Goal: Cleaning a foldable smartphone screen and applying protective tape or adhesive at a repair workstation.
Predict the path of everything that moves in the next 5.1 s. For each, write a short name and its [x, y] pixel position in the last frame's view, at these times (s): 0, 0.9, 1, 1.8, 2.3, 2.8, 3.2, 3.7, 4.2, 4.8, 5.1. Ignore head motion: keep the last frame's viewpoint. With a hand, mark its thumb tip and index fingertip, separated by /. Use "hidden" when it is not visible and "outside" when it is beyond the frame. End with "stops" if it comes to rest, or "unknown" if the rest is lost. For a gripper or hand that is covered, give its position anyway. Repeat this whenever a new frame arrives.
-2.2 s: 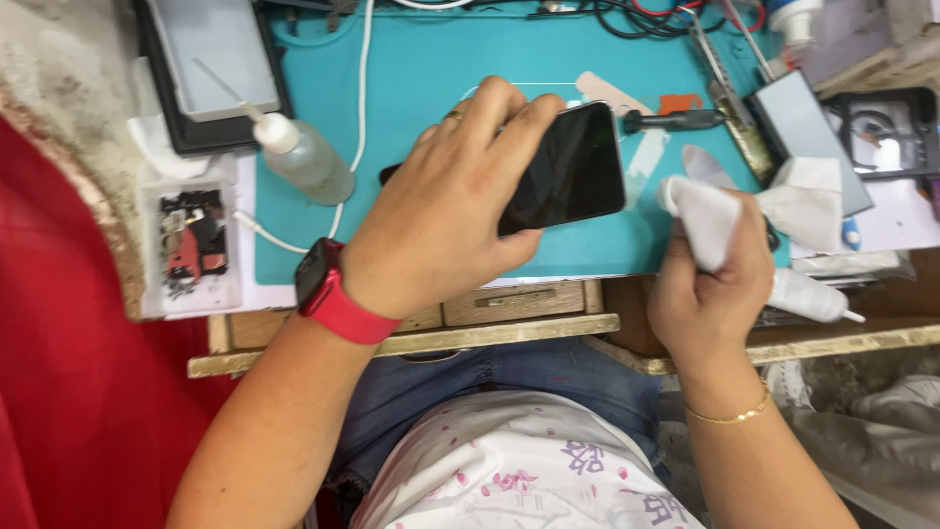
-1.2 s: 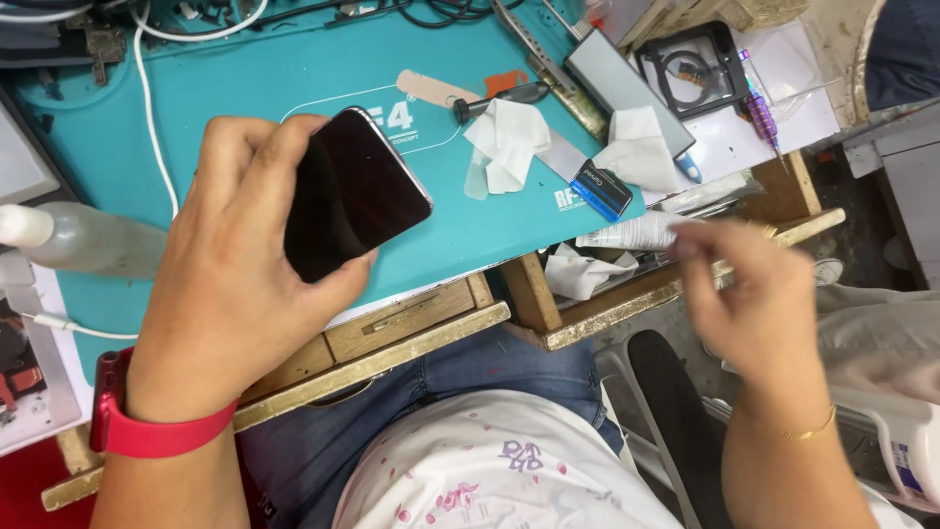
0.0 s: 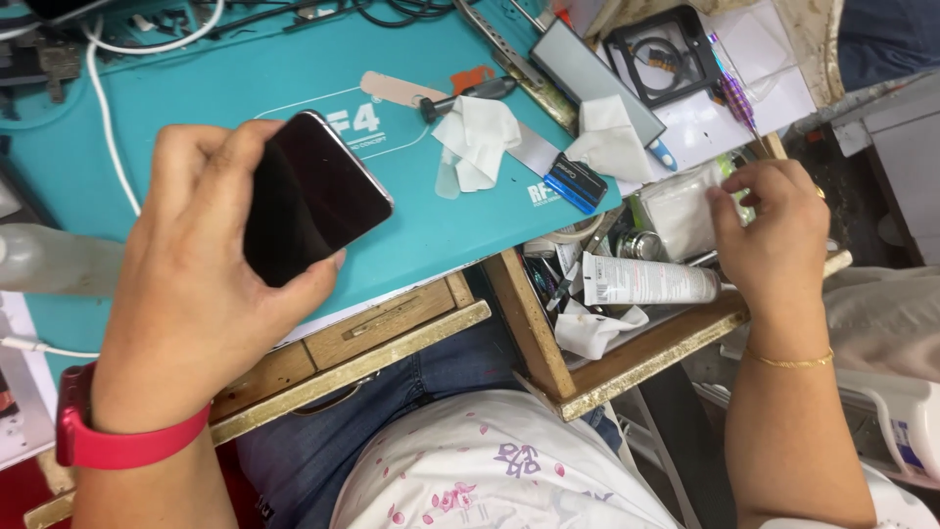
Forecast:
foldable Samsung smartphone: [276, 217] [288, 221] [289, 220] [287, 226] [276, 228] [271, 217] [276, 216] [263, 232] [274, 224] [119, 251] [107, 249]
white cleaning wipe: hidden [804, 197] [798, 200] [750, 223] [701, 221] [655, 246] [579, 287] [323, 405] [352, 376] [311, 352] [293, 341]
left hand: [326, 259]/[284, 130] [323, 257]/[294, 136] [325, 256]/[295, 137] [325, 261]/[294, 139] [322, 263]/[282, 138] [324, 265]/[266, 136] [316, 255]/[260, 124] [320, 268]/[243, 128] [327, 254]/[243, 184] [62, 310]/[176, 158] [32, 296]/[154, 143]
right hand: [717, 192]/[725, 189] [867, 199]/[851, 183] unknown

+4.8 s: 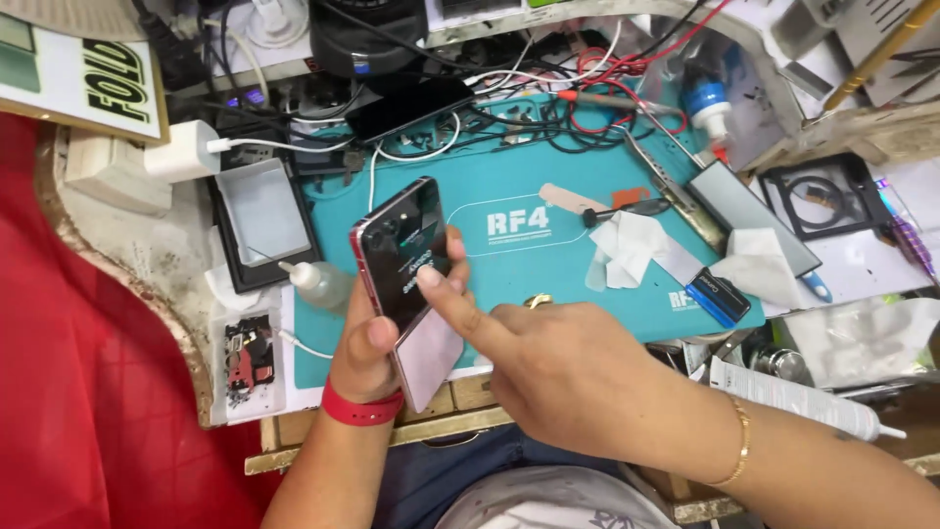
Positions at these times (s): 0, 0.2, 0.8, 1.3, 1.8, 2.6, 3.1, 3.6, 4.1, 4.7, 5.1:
foldable Samsung smartphone: [411, 294] [404, 292] [420, 284] [433, 283] [443, 291] [452, 292] [456, 282] [454, 285] [500, 281] [490, 294] [472, 303]
white cleaning wipe: [483, 388] [473, 376] [476, 399] [492, 406] [508, 302] [476, 320] [504, 304] [587, 263] [633, 226] [623, 233] [562, 283]
left hand: [390, 325]/[444, 239] [378, 313]/[435, 228] [416, 299]/[437, 236] [427, 297]/[441, 257] [431, 301]/[450, 264] [435, 286]/[446, 270] [446, 273]/[442, 258] [424, 287]/[439, 255] [520, 327]/[495, 276] [519, 332]/[505, 296] [556, 260]/[554, 252]
right hand: [510, 361]/[436, 282] [505, 355]/[439, 281] [492, 397]/[442, 334] [494, 403]/[446, 332] [526, 309]/[526, 295] [478, 339]/[465, 325] [536, 295]/[532, 292] [613, 253]/[613, 251] [671, 210]/[673, 208] [650, 212]/[649, 204] [593, 288]/[583, 237]

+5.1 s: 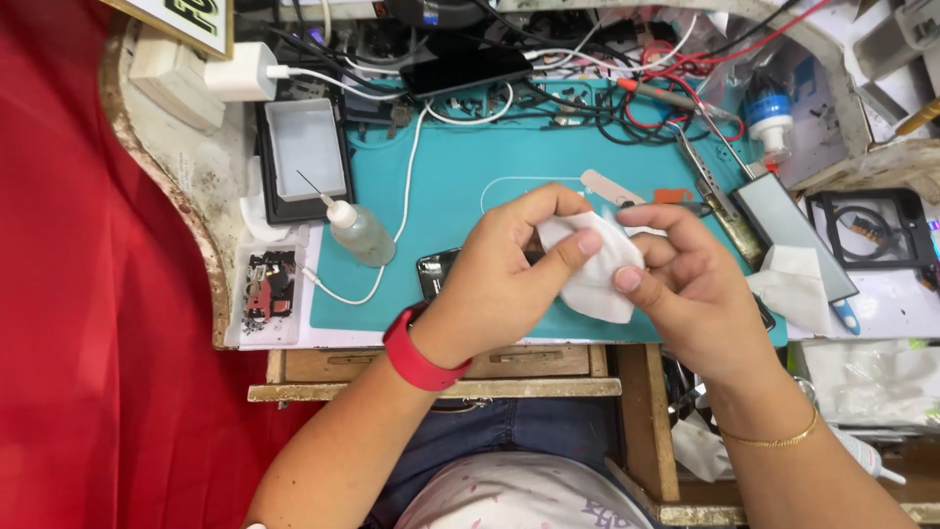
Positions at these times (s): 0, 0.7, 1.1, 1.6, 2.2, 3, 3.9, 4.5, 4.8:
white cleaning wipe: [593, 266] [608, 287] [646, 246] [619, 261] [609, 272] [611, 265] [499, 292] [558, 250] [532, 243]
needle-tip squeeze bottle: [360, 232] [360, 232] [360, 232] [446, 268] [479, 267] [462, 248] [380, 196] [372, 197] [383, 192]
left hand: [595, 240]/[594, 233] [587, 313]/[605, 283] [354, 246]/[286, 207] [436, 279]/[440, 232] [464, 268]/[490, 254] [459, 265]/[451, 229] [379, 208]/[365, 164] [386, 208]/[362, 172] [397, 207]/[363, 154]
right hand: [623, 277]/[621, 227] [618, 299]/[609, 273] [649, 251]/[648, 245] [628, 275]/[606, 243] [622, 284]/[596, 251] [617, 278]/[597, 254] [540, 303]/[500, 281] [604, 278]/[558, 245] [564, 260]/[533, 238]

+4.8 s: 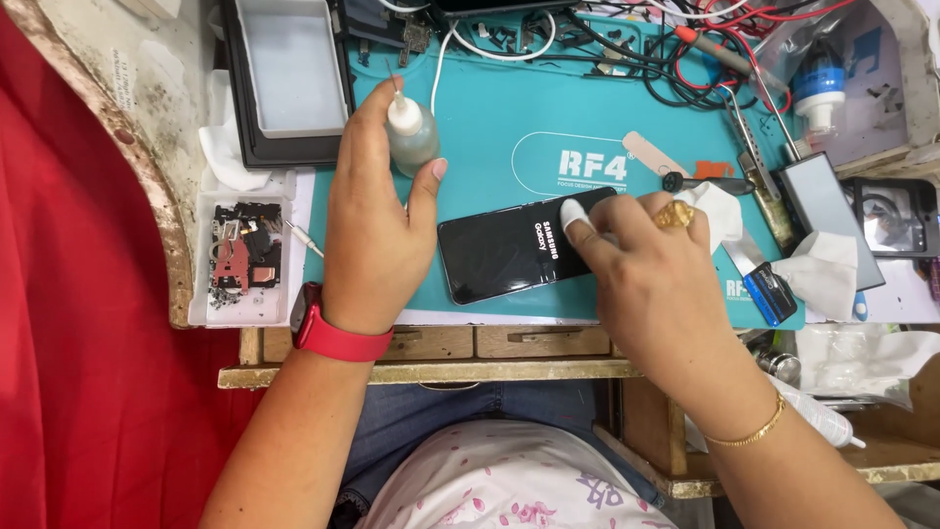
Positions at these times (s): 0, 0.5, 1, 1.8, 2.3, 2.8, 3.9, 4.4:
foldable Samsung smartphone: [529, 247] [529, 247] [529, 247] [551, 243] stops
white cleaning wipe: [573, 215] [601, 202] [580, 194] [457, 238] [463, 225] [477, 309] [495, 291] [521, 304]
needle-tip squeeze bottle: [411, 140] [452, 154] [454, 143] stops
left hand: [431, 161]/[397, 88] [465, 180]/[451, 118] [441, 175]/[413, 107] [489, 324]/[423, 210] [483, 322]/[424, 223] [460, 322]/[431, 225] [469, 309]/[437, 232] [469, 309]/[440, 227]
right hand: [608, 237]/[575, 208] [636, 219]/[592, 199] [613, 220]/[567, 196] [492, 280]/[459, 239] [507, 246]/[457, 219] [525, 337]/[476, 322] [541, 339]/[500, 300] [563, 317]/[511, 301]

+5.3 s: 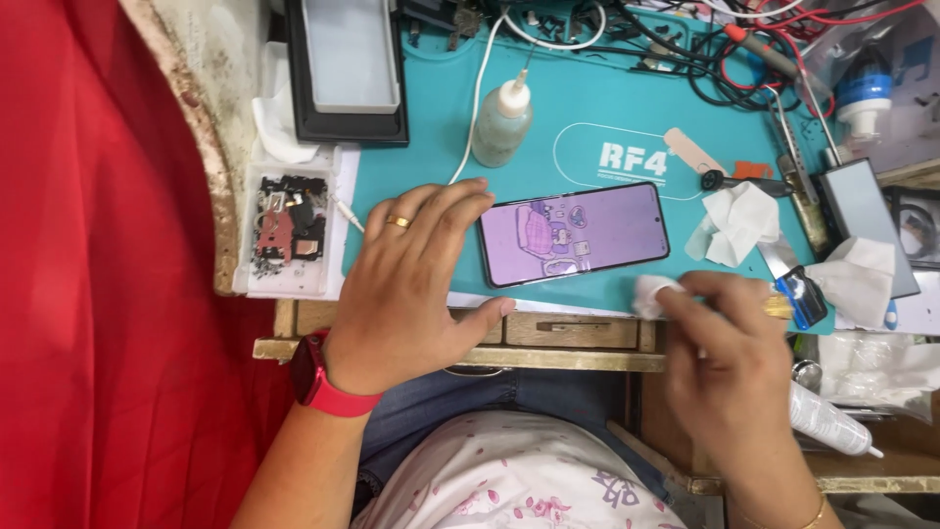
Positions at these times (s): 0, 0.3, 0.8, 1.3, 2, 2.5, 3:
white cleaning wipe: [652, 295] [628, 268] [654, 265] [676, 266] [666, 225] [670, 240] [660, 192]
left hand: [513, 299]/[491, 206] [539, 284]/[523, 205] stops
right hand: [685, 312]/[653, 293] [669, 298]/[629, 278] [683, 299]/[641, 263] [728, 312]/[676, 269] [714, 272]/[658, 238] [722, 283]/[664, 242] [713, 232]/[658, 208]

